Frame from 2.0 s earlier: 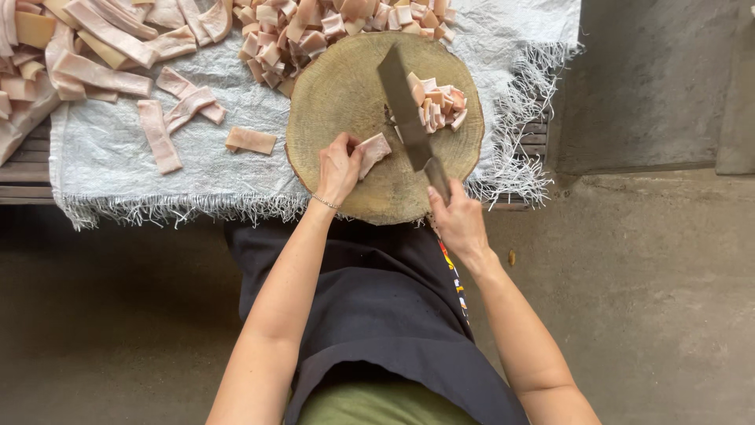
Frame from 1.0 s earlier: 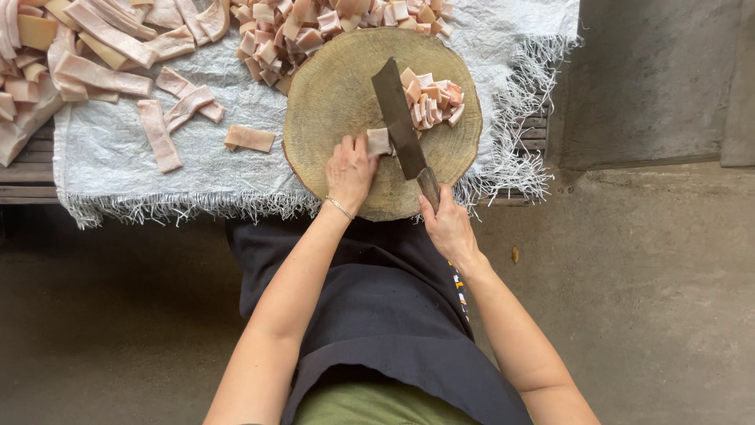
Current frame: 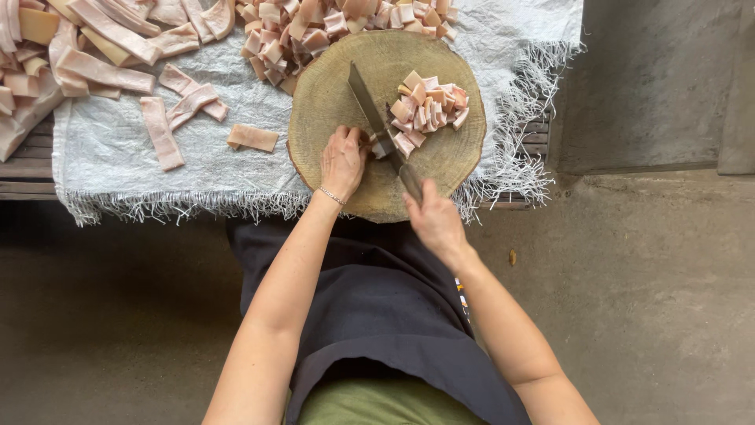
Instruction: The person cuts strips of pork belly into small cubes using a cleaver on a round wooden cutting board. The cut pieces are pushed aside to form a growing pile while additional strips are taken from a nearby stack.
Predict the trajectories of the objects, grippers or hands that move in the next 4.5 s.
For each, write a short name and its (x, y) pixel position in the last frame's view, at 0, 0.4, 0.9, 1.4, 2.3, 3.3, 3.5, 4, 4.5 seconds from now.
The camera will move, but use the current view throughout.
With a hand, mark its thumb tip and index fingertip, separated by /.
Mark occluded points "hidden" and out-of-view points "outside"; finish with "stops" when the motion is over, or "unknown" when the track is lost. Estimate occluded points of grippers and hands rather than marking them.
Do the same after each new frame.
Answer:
cleaver: (382, 130) (379, 121) (417, 136) (419, 130) (419, 124) (417, 90) (393, 129) (382, 132) (372, 135)
short pale pork strip: (379, 145) (362, 141) hidden hidden hidden hidden hidden hidden hidden
tan-skinned pork strip: (252, 139) (252, 139) (252, 144) (312, 123) (380, 141) (375, 144) (372, 145) stops
left hand: (363, 150)/(361, 138) (285, 130)/(276, 107) (248, 150)/(241, 122) (307, 132)/(301, 127) (350, 149)/(345, 137) (351, 145)/(351, 141) (351, 142)/(351, 138) (357, 144)/(357, 139) (357, 144)/(356, 137)
right hand: (404, 193)/(420, 183) (415, 200)/(423, 184) (434, 196)/(447, 191) (434, 192)/(447, 190) (435, 191)/(448, 191) (424, 180)/(437, 172) (415, 192)/(430, 179) (405, 195)/(421, 185) (397, 196)/(414, 189)

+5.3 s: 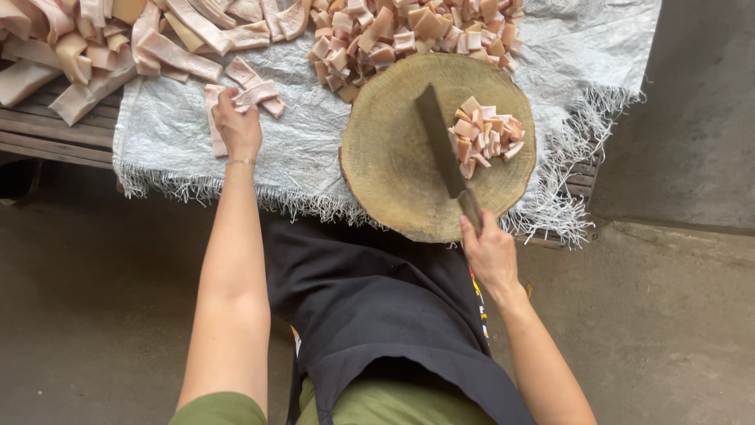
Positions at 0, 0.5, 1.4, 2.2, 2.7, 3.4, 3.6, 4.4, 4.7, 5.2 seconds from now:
cleaver: (447, 156) (468, 152) (462, 142) (470, 134) (487, 115) (483, 112) (450, 140) (487, 112) (432, 149) (521, 160)
pink pork strip: (254, 96) (286, 101) (394, 117) (431, 151) (429, 154) (427, 155) (424, 156) (428, 152) (429, 159) (437, 146)
pink pork strip: (251, 83) (252, 79) (361, 143) stops
small heap of pork cubes: (485, 135) (499, 127) (577, 151) stops
left hand: (252, 108)/(235, 90) (269, 103)/(264, 85) (394, 139)/(408, 121) (403, 154)/(396, 140) (396, 154)/(392, 150) (402, 155)/(397, 150) (401, 154)/(397, 150) (406, 149)/(410, 144) (405, 147)/(405, 139) (425, 147)/(425, 129)
right hand: (463, 218)/(476, 212) (472, 216)/(486, 217) (468, 207)/(484, 203) (473, 204)/(486, 204) (484, 202)/(501, 188) (474, 202)/(489, 194) (462, 206)/(476, 205) (487, 201)/(498, 194) (447, 215)/(463, 206) (530, 214)/(518, 220)

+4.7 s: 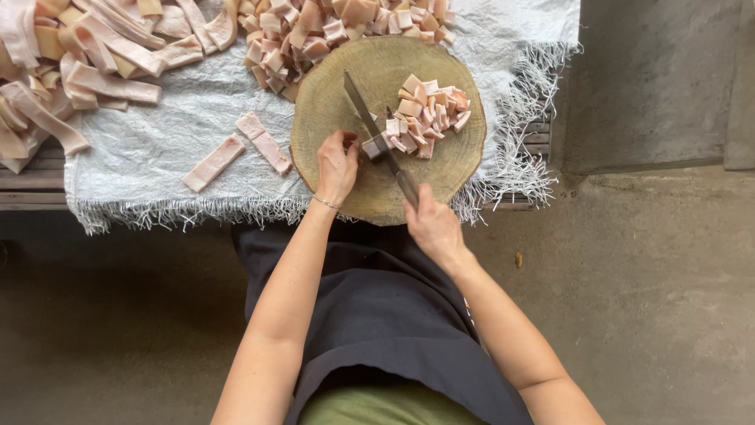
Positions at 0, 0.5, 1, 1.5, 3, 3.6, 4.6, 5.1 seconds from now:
cleaver: (377, 136) (464, 131) (390, 131) (420, 120) (422, 97) (392, 107) (447, 86) (419, 107)
pink pork strip: (374, 146) (380, 132) hidden hidden hidden hidden hidden hidden
pink pork strip: (264, 142) (264, 142) (264, 142) (259, 134) (378, 134) (370, 143) (377, 147) (379, 147)
left hand: (354, 139)/(353, 131) (375, 136)/(371, 117) (266, 110)/(262, 89) (283, 154)/(265, 153) (350, 149)/(346, 145) (338, 150)/(336, 145) (360, 148)/(357, 143) (364, 147)/(361, 144)
right hand: (404, 198)/(419, 187) (482, 183)/(473, 190) (427, 200)/(436, 186) (437, 187)/(453, 180) (438, 174)/(446, 165) (410, 177)/(428, 168) (453, 173)/(466, 166) (434, 173)/(448, 166)

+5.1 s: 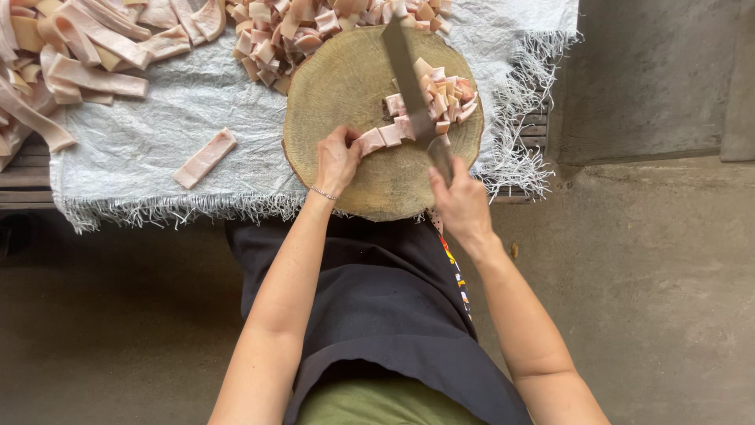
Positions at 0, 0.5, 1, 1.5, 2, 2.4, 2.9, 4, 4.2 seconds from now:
cleaver: (415, 100) (375, 124) (508, 93) (472, 60) (509, 28) (463, 109) (435, 116) (433, 83) (396, 120)
flat pink pork strip: (205, 158) (205, 158) (205, 158) (205, 158) (205, 158) (205, 158) (216, 157) (372, 142) (368, 146)
small heap of pork cubes: (441, 100) (441, 100) (441, 100) (468, 14) hidden hidden hidden hidden hidden
left hand: (360, 141)/(357, 138) (365, 132)/(360, 128) (414, 156)/(380, 117) (423, 65)/(402, 33) (444, 85)/(451, 70) (377, 41)/(397, 17) (206, 177)/(189, 163) (345, 146)/(342, 143) (343, 144)/(340, 139)
right hand: (431, 167)/(444, 160) (399, 189)/(417, 182) (492, 166)/(506, 162) (450, 126)/(461, 123) (495, 102)/(504, 101) (465, 181)/(476, 172) (444, 181)/(457, 169) (440, 176)/(453, 168) (416, 180)/(432, 169)

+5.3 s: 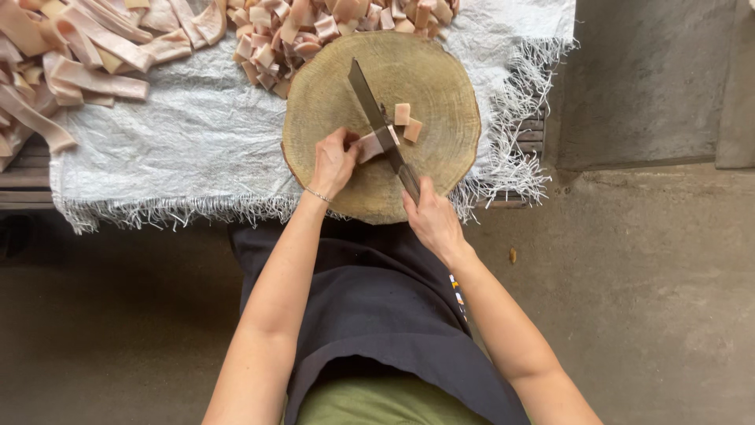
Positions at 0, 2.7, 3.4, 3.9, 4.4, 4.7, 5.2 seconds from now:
cleaver: (382, 128) (151, 22) (191, 25) outside outside (102, 0) (212, 34)
bunch of pork strips: hidden (86, 48) (108, 72) (143, 124) stops
bunch of pork strips: hidden hidden outside (24, 44) (62, 43) (117, 55) (206, 62)
left hand: (357, 141)/(356, 137) (74, 21)/(83, 41) (163, 68)/(160, 68) unknown
right hand: (405, 191)/(420, 178) (198, 69)/(213, 49) (240, 61)/(255, 48) outside outside (177, 25)/(175, 9) (270, 65)/(273, 40)

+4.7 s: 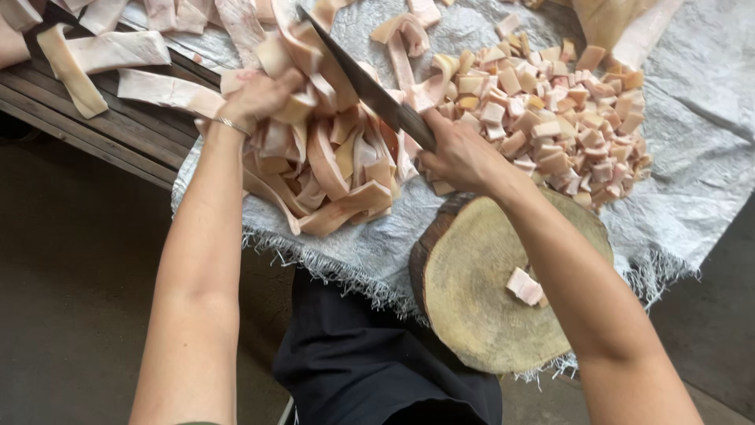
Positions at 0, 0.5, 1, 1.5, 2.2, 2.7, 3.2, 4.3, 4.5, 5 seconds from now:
cleaver: (363, 83) (457, 191) (529, 47) (413, 135) (490, 289) (511, 357) (593, 339) (609, 328) (643, 331) (630, 335)
bunch of pork strips: (301, 77) (389, 144) (381, 190) stops
small bunch of pork strips: hidden hidden (263, 55) (374, 72) (474, 249) (474, 235) stops
wide pale pork strip: hidden hidden hidden hidden hidden (401, 219) (516, 300) (494, 308) (496, 307) (502, 307)
left hand: (295, 77)/(283, 99) (411, 188)/(398, 150) (269, 30)/outside (346, 77)/(352, 47) (444, 271)/(473, 247) (366, 245)/(372, 216) (528, 319)/(506, 296) (468, 307)/(461, 290) (470, 306)/(463, 290) (478, 307)/(473, 290)
right hand: (423, 153)/(426, 130) (501, 264)/(514, 236) (535, 107)/(555, 86) (472, 197)/(476, 176) (513, 363)/(526, 330) outside/(536, 412) (563, 397)/(580, 385) (575, 416)/(587, 396) (571, 410)/(591, 397) (596, 412)/(602, 395)

